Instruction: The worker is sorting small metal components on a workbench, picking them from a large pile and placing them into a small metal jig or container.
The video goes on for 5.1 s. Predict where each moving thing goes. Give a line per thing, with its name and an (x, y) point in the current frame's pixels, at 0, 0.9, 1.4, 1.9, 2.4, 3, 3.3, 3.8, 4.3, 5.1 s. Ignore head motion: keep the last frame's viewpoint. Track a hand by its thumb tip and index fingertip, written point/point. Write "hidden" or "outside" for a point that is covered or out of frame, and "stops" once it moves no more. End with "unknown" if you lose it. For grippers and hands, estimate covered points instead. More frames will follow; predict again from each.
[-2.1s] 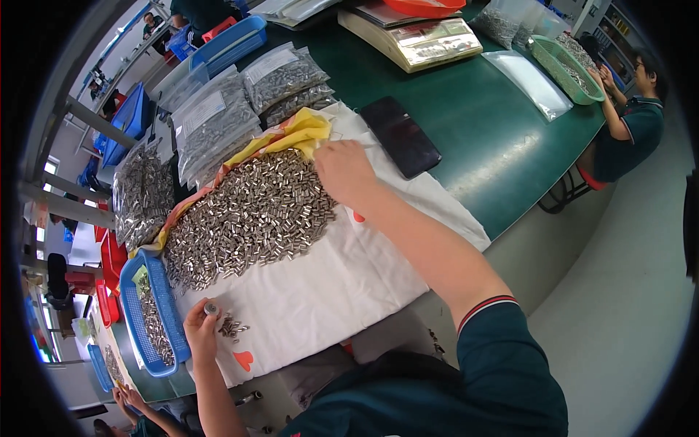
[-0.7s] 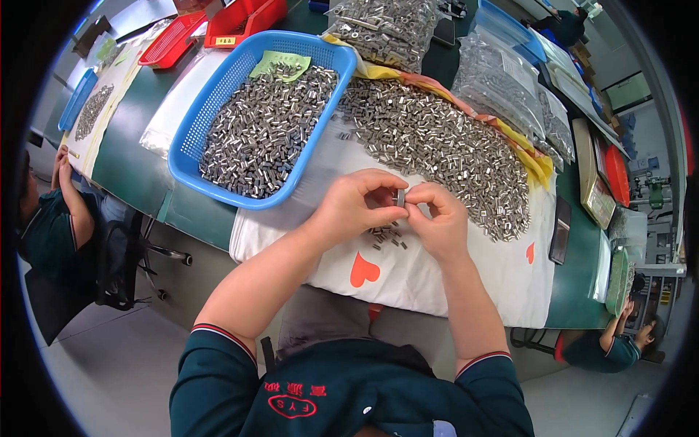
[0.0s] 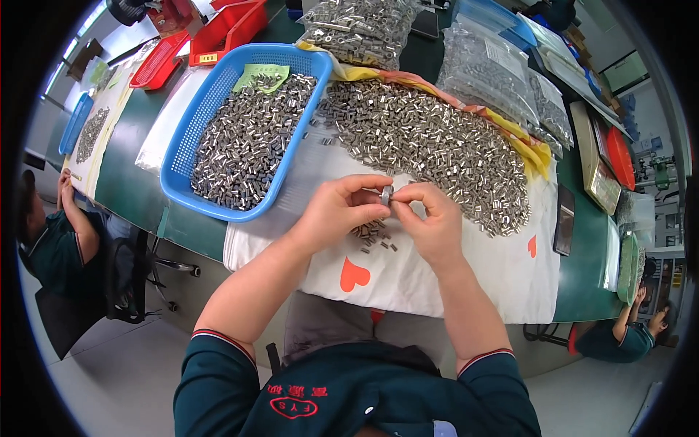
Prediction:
round metal ring gauge: (387, 196) (392, 201) (387, 209) (384, 200) (354, 185) (356, 189) (356, 182) (377, 204) (380, 202) (383, 211)
small metal cylinder: (392, 198) hidden hidden hidden (424, 191) hidden hidden hidden hidden hidden
left hand: (386, 210)/(390, 182) (385, 206)/(392, 188) (380, 210)/(388, 196) (374, 198)/(383, 186) (352, 189)/(357, 173) (354, 190)/(360, 172) (363, 193)/(364, 175) (379, 218)/(395, 191) (379, 214)/(385, 184) (382, 224)/(388, 199)
right hand: (397, 205)/(399, 196) (398, 201)/(395, 193) (393, 207)/(388, 200) (394, 200)/(390, 194) (438, 189)/(437, 181) (553, 182)/(552, 177) (503, 198)/(501, 189) (437, 201)/(438, 198) (395, 206)/(394, 198) (396, 214)/(396, 208)

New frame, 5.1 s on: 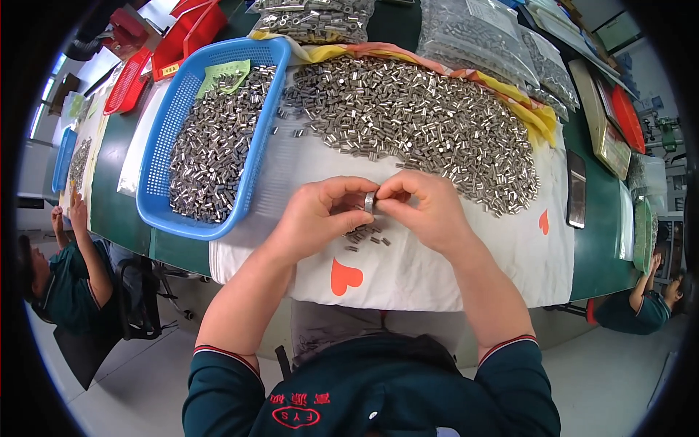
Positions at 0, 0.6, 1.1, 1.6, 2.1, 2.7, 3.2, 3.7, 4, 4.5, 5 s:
round metal ring gauge: (370, 202) (374, 209) (367, 193) (370, 193) (380, 218) (367, 192) (369, 196) (379, 211) (378, 207) (375, 204) (368, 191)
left hand: (370, 216)/(374, 188) (372, 225)/(380, 197) (364, 205)/(369, 176) (368, 208)/(371, 180) (375, 232)/(384, 204) (365, 206)/(369, 177) (368, 209)/(370, 180) (376, 224)/(383, 196) (376, 223)/(382, 195) (374, 218)/(380, 191) (367, 204)/(370, 175)
right hand: (384, 204)/(383, 197) (402, 178)/(402, 172) (384, 200)/(385, 193) (387, 200)/(388, 193) (414, 171)/(414, 165) (388, 196)/(386, 190) (387, 199)/(386, 191) (415, 169)/(415, 164) (412, 167)/(415, 164) (405, 177)/(407, 171) (392, 194)/(388, 188)

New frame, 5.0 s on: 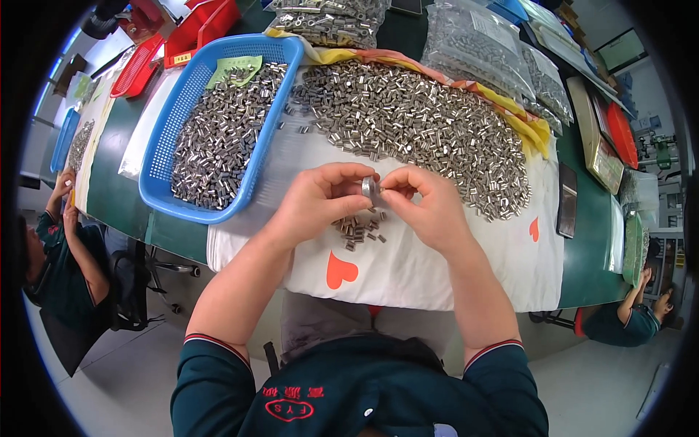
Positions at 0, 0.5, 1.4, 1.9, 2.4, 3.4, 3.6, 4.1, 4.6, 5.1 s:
round metal ring gauge: (369, 189) (371, 191) (375, 199) (372, 192) (373, 196) (372, 195) (373, 192) (373, 193) (378, 204) (376, 199)
small metal cylinder: hidden hidden (414, 171) (379, 194) (366, 195) hidden hidden hidden hidden hidden
left hand: (367, 201)/(372, 174) (369, 204)/(373, 177) (373, 215)/(381, 189) (370, 205)/(375, 179) (373, 209)/(378, 182) (373, 209)/(379, 184) (372, 206)/(377, 180) (371, 209)/(373, 181) (375, 221)/(382, 194) (376, 216)/(383, 190)
right hand: (392, 193)/(389, 187) (385, 195)/(386, 191) (417, 186)/(422, 183) (389, 197)/(387, 190) (386, 201)/(387, 193) (414, 184)/(415, 181) (395, 192)/(393, 189) (386, 196)/(386, 190) (425, 173)/(427, 167) (418, 175)/(419, 174)

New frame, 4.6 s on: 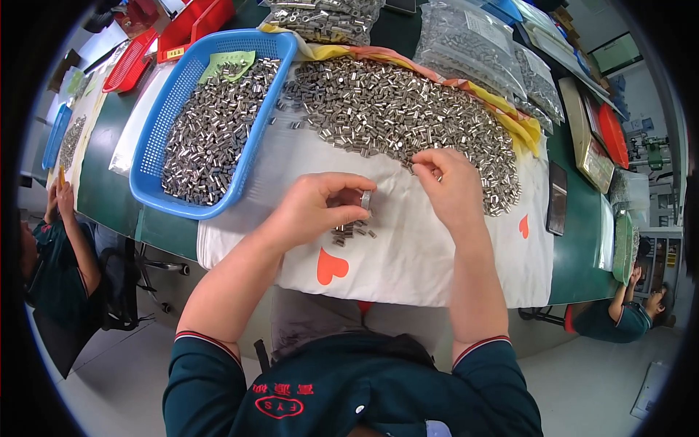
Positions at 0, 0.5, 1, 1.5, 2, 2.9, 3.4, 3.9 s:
round metal ring gauge: (366, 200) (364, 196) (363, 190) (360, 189) (370, 208) (383, 217) (370, 182) (372, 183)
small metal cylinder: hidden hidden (369, 189) (353, 189) hidden hidden hidden hidden
left hand: (363, 217)/(370, 191) (363, 212)/(371, 187) (360, 203)/(366, 178) (360, 204)/(363, 178) (365, 223)/(374, 196) (371, 231)/(388, 208) (364, 196)/(375, 169) (370, 197)/(378, 172)
right hand: (412, 170)/(414, 164) (405, 172)/(407, 171) (378, 193)/(379, 188) (377, 195)/(378, 188) (405, 164)/(406, 158) (405, 170)/(403, 171) (384, 190)/(382, 180) (385, 189)/(388, 184)

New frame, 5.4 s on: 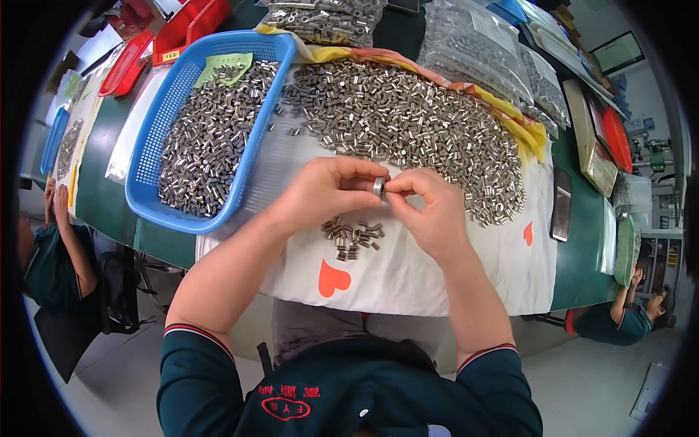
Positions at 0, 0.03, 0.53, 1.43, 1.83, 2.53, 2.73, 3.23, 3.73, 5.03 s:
round metal ring gauge: (379, 187) (378, 187) (380, 188) (377, 191) (378, 195) (389, 216) (378, 184) (375, 187) (383, 203) (375, 190)
small metal cylinder: hidden hidden hidden (384, 194) (369, 194) hidden hidden hidden hidden hidden
small metal cylinder: hidden hidden hidden hidden hidden hidden (395, 178) (368, 186) hidden hidden
small metal cylinder: hidden hidden hidden hidden hidden hidden hidden hidden (410, 173) (369, 189)
left hand: (376, 200)/(384, 173) (375, 200)/(384, 174) (373, 203)/(381, 177) (372, 206)/(383, 179) (374, 208)/(385, 182) (380, 231)/(395, 204) (376, 204)/(386, 177) (375, 201)/(380, 176) (380, 217)/(390, 191) (375, 204)/(382, 177)
right hand: (392, 195)/(391, 186) (391, 196)/(392, 188) (390, 198)/(394, 195) (389, 201)/(390, 194) (391, 201)/(393, 193) (395, 175)/(397, 173) (402, 182)/(404, 176) (387, 195)/(391, 190) (410, 185)/(414, 177) (391, 198)/(394, 191)

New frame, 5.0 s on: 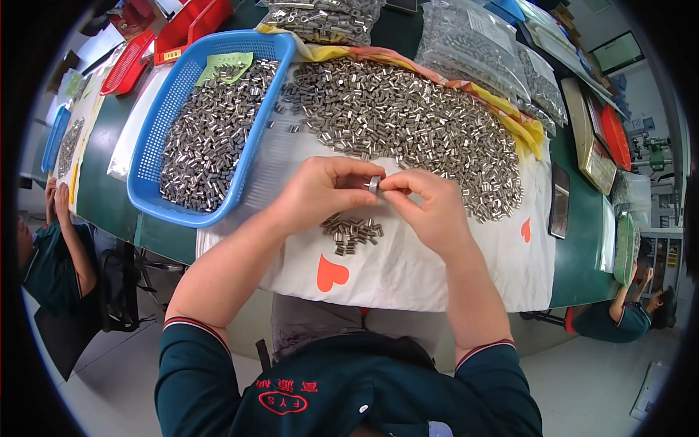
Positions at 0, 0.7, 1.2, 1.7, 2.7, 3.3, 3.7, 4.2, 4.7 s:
round metal ring gauge: (374, 186) (376, 194) (384, 220) (379, 189) (384, 214) (378, 187) (374, 185) (380, 206) (377, 186)
small metal cylinder: hidden hidden hidden hidden hidden (385, 188) (368, 185) hidden hidden
small metal cylinder: hidden hidden hidden hidden hidden hidden hidden (409, 175) (385, 188)
left hand: (373, 200)/(380, 173) (374, 210)/(384, 186) (376, 231)/(391, 204) (375, 203)/(386, 176) (376, 230)/(389, 205) (375, 201)/(383, 174) (370, 200)/(377, 175) (376, 219)/(386, 193) (373, 200)/(382, 174)
right hand: (389, 194)/(392, 187) (413, 188)/(419, 184) (407, 190)/(405, 185) (387, 197)/(392, 187) (404, 176)/(406, 171) (390, 196)/(391, 189) (391, 192)/(394, 186) (417, 179)/(418, 172) (392, 194)/(393, 189)

